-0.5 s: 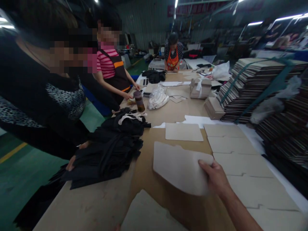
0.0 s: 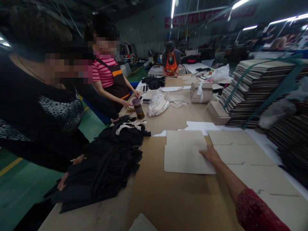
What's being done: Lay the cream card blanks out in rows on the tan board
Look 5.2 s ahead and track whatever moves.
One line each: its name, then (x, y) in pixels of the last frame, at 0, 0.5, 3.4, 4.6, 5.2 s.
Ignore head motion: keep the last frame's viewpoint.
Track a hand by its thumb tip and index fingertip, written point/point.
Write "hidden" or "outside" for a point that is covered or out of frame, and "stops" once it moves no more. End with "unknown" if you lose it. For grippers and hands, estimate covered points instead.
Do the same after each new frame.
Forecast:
cream card blank: hidden hidden hidden outside (197, 224)
right hand: (200, 150)/(202, 147) (201, 173)/(201, 166) (211, 182)/(213, 174) outside (217, 202)/(215, 201)

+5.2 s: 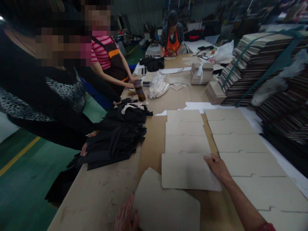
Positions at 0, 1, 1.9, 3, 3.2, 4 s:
stack of cream card blanks: (164, 207) (163, 207) hidden (159, 227) (158, 229) (159, 226)
cream card blank: hidden hidden hidden outside outside (197, 201)
right hand: (205, 156)/(204, 157) (193, 200)/(194, 191) (173, 160)/(173, 152) outside outside (216, 184)/(216, 186)

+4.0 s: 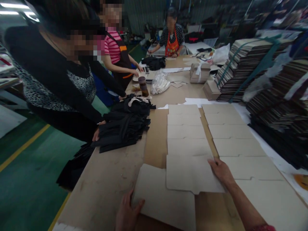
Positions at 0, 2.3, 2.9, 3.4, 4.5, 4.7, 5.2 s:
stack of cream card blanks: (161, 198) (118, 180) (118, 180) (118, 180) (130, 202) (130, 197) (127, 199)
cream card blank: (193, 173) (170, 208) (192, 171) (192, 171) (191, 169) stops
cream card blank: hidden hidden hidden hidden hidden (125, 206) (192, 199)
left hand: (140, 199)/(133, 191) (149, 217)/(163, 204) (172, 159)/(171, 152) (171, 159)/(171, 157) (106, 200)/(103, 188) (106, 201)/(103, 188) (108, 198)/(104, 186)
right hand: (209, 159)/(209, 162) (204, 213)/(188, 201) unknown

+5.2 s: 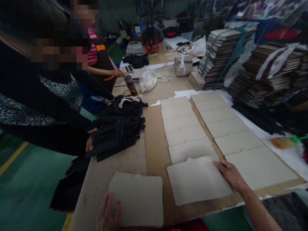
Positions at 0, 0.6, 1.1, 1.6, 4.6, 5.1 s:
stack of cream card blanks: (136, 200) (135, 200) (142, 200) (140, 201) (116, 225) hidden
cream card blank: (199, 180) (201, 176) (184, 192) stops
cream card blank: hidden hidden hidden (105, 229) hidden (123, 173)
left hand: (118, 203)/(111, 193) (117, 203)/(111, 193) (117, 205)/(111, 196) (117, 206)/(112, 196) outside unknown
right hand: (213, 162)/(211, 161) (217, 162)/(218, 158) (160, 188)/(159, 178) (154, 194)/(154, 195) (171, 165)/(170, 158) (155, 147)/(156, 147)

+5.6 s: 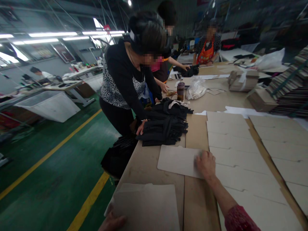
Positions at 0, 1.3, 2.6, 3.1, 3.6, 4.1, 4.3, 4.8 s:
stack of cream card blanks: hidden (152, 210) (154, 213) (139, 223) (131, 226) (116, 225) (124, 215) (132, 206)
cream card blank: hidden hidden (158, 208) (179, 179) (179, 182) (180, 183) (183, 183) (183, 183)
right hand: (198, 156)/(201, 152) (178, 196)/(174, 186) (177, 189)/(175, 191) (194, 167)/(194, 170) (196, 172)/(196, 171) (174, 181)/(174, 176) (156, 191)/(156, 186) (155, 200)/(157, 187)

